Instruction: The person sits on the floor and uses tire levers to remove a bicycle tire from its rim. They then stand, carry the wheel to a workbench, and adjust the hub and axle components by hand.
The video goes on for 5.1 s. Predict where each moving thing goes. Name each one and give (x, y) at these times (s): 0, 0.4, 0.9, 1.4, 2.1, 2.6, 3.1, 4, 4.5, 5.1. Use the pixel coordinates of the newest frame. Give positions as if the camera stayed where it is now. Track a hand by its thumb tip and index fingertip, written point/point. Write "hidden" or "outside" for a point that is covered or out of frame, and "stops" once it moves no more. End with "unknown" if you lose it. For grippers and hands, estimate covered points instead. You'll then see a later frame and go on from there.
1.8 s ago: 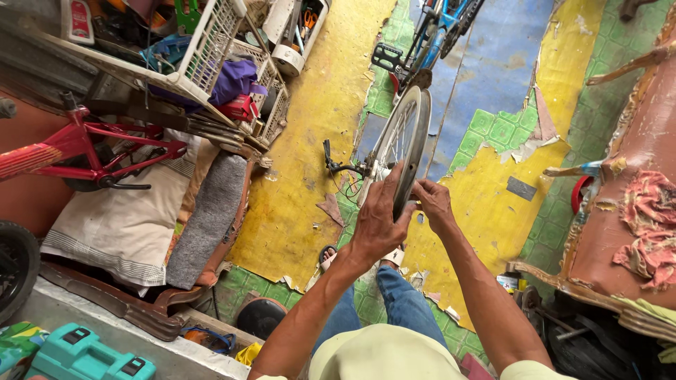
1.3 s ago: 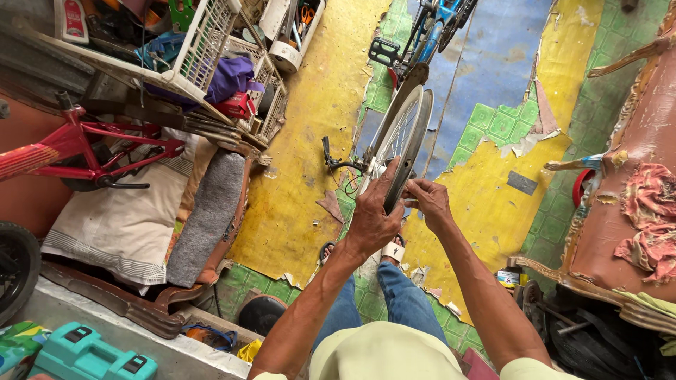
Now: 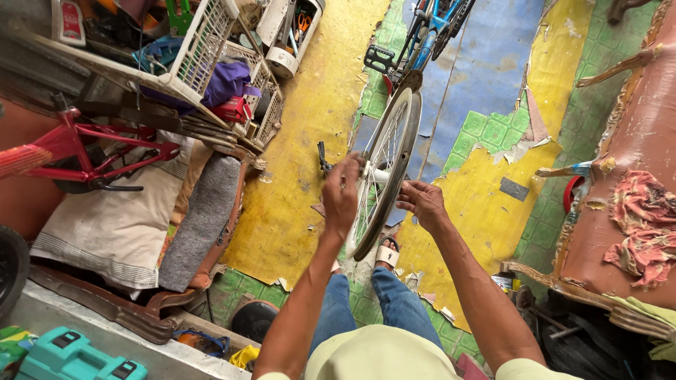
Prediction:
white spoked bicycle wheel without tire: (384, 175) (384, 175) (383, 185) (387, 193) (389, 198) (396, 198) (395, 198) (391, 192) (380, 190) (368, 197)
left hand: (358, 166)/(362, 154) (358, 165)/(356, 160) (355, 176)/(357, 174) (362, 185)/(362, 188) (363, 187)/(364, 190) (360, 186)/(367, 189) (359, 187)/(362, 188) (367, 182)/(360, 184) (364, 175)/(360, 192) (371, 190)/(373, 188)
right hand: (406, 183)/(401, 186) (406, 183)/(404, 182) (402, 193)/(397, 194) (406, 199)/(405, 200) (403, 208)/(401, 199) (408, 206)/(405, 198) (408, 206)/(405, 197) (413, 194)/(407, 191) (411, 196)/(407, 187) (404, 200)/(400, 189)

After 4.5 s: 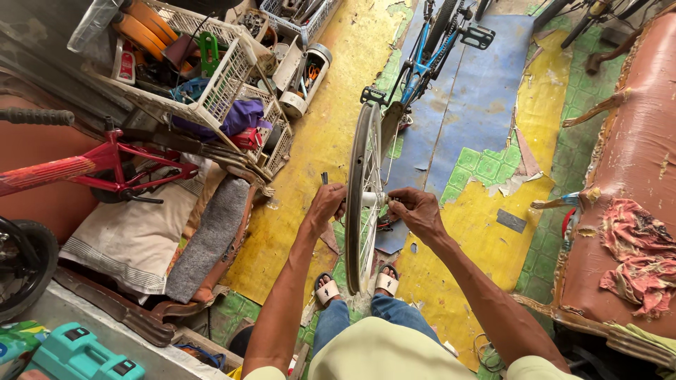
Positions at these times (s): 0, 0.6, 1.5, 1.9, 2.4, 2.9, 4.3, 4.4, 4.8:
white spoked bicycle wheel without tire: (364, 198) (355, 204) (347, 209) (345, 211) (346, 211) (342, 226) (361, 236) (363, 236) (363, 230)
left hand: (351, 185)/(348, 200) (357, 198)/(360, 198) (354, 202)/(344, 204) (348, 205)/(348, 204) (351, 204)/(348, 207) (349, 220)/(342, 225) (370, 229)/(359, 237) stops
right hand: (391, 203)/(389, 196) (385, 206)/(382, 197) (382, 206)/(377, 207) (380, 212)/(376, 207) (379, 207)/(379, 215) (372, 230)/(374, 231) (386, 236)/(384, 238) (389, 239)/(386, 233) (393, 231)/(388, 231)

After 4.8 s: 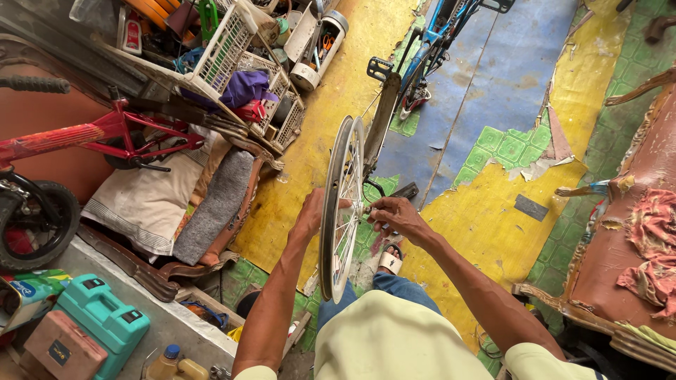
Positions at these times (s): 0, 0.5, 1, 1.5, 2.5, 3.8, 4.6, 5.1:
white spoked bicycle wheel without tire: (343, 208) (344, 205) (347, 204) (352, 202) (347, 197) (355, 182) stops
left hand: (349, 203)/(338, 211) (350, 203)/(343, 203) (353, 201)/(346, 199) (353, 198)/(348, 195) (351, 191)/(345, 193) (349, 174)/(341, 178) (357, 176)/(349, 175) (357, 170)/(349, 167)
right hand: (373, 211)/(370, 211) (372, 209)/(371, 211) (375, 206)/(372, 215) (377, 208)/(376, 210) (372, 205)/(374, 204) (375, 183)/(373, 191) (381, 177)/(378, 191) (380, 178)/(377, 184)

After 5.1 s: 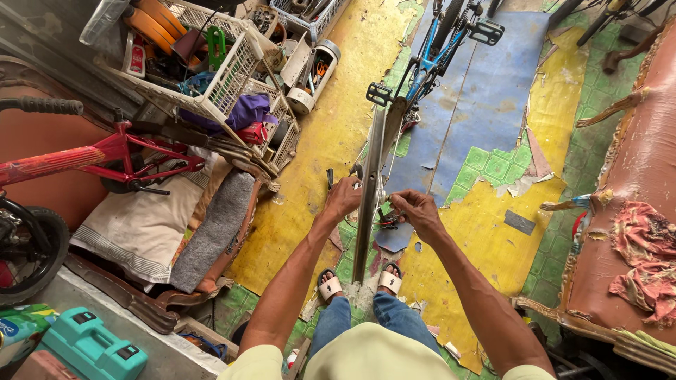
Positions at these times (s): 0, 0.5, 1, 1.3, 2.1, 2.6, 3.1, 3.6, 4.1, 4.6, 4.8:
white spoked bicycle wheel without tire: (370, 196) (369, 183) (375, 177) (371, 183) (382, 188) (378, 191) (376, 184) stops
left hand: (373, 189)/(362, 186) (376, 176)/(369, 183) (376, 172)/(367, 173) (376, 178)/(367, 186) (353, 174)/(356, 178) (357, 188)/(361, 181) (352, 180)/(352, 171) stops
right hand: (397, 195)/(393, 202) (397, 183)/(395, 191) (401, 176)/(398, 188) (398, 184)/(396, 194) (396, 192)/(391, 195) (394, 197)/(388, 196) (391, 189)/(385, 189) (388, 191)/(389, 189) (388, 191)/(389, 191) stops

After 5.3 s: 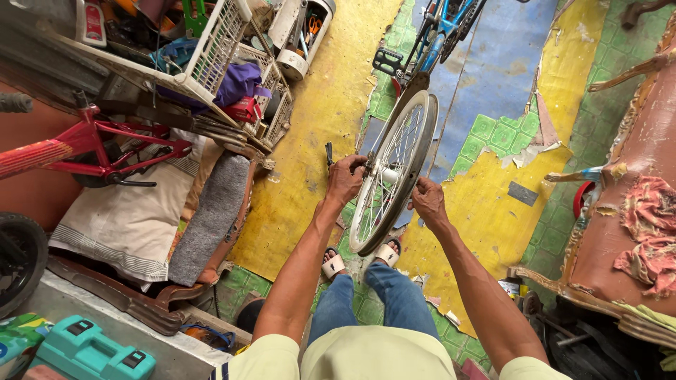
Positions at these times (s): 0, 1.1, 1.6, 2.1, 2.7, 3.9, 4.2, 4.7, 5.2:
left hand: (361, 167)/(365, 159) (364, 170)/(364, 168) (361, 170)/(366, 163) (362, 175)/(363, 163) (359, 168)/(361, 168) (360, 162)/(355, 169) (362, 162)/(359, 171) stops
right hand: (411, 183)/(404, 184) (408, 192)/(406, 187) (408, 191)/(411, 181) (430, 175)/(419, 174) (410, 190)/(406, 187) (406, 187)/(403, 185) (408, 188)/(405, 191) (406, 188)/(404, 187) (412, 187)/(410, 182)

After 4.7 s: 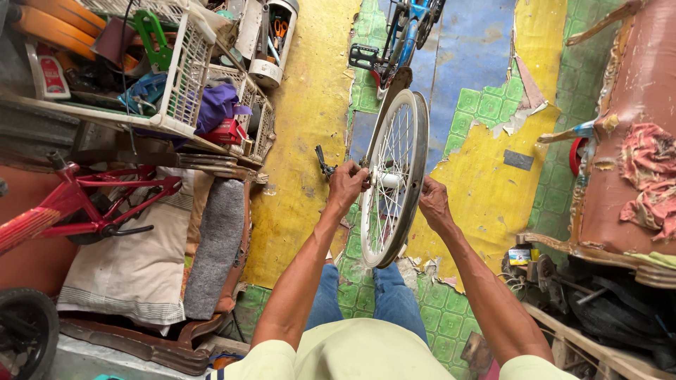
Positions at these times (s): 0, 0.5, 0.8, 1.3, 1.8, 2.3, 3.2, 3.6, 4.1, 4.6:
left hand: (366, 169)/(363, 176) (364, 166)/(362, 174) (360, 166)/(361, 176) (361, 168)/(362, 177) (361, 168)/(363, 170) (358, 172)/(362, 171) (364, 183)/(361, 174) (362, 188)/(360, 182) (363, 180)/(362, 173) (363, 179)/(362, 169)
right hand: (409, 185)/(407, 184) (414, 182)/(411, 177) (439, 173)/(411, 163) (411, 185)/(399, 189) (418, 180)/(404, 182) (418, 183)/(402, 184) (414, 185)/(399, 185) (414, 197)/(397, 196) (416, 182)/(400, 183) (416, 177)/(400, 176)

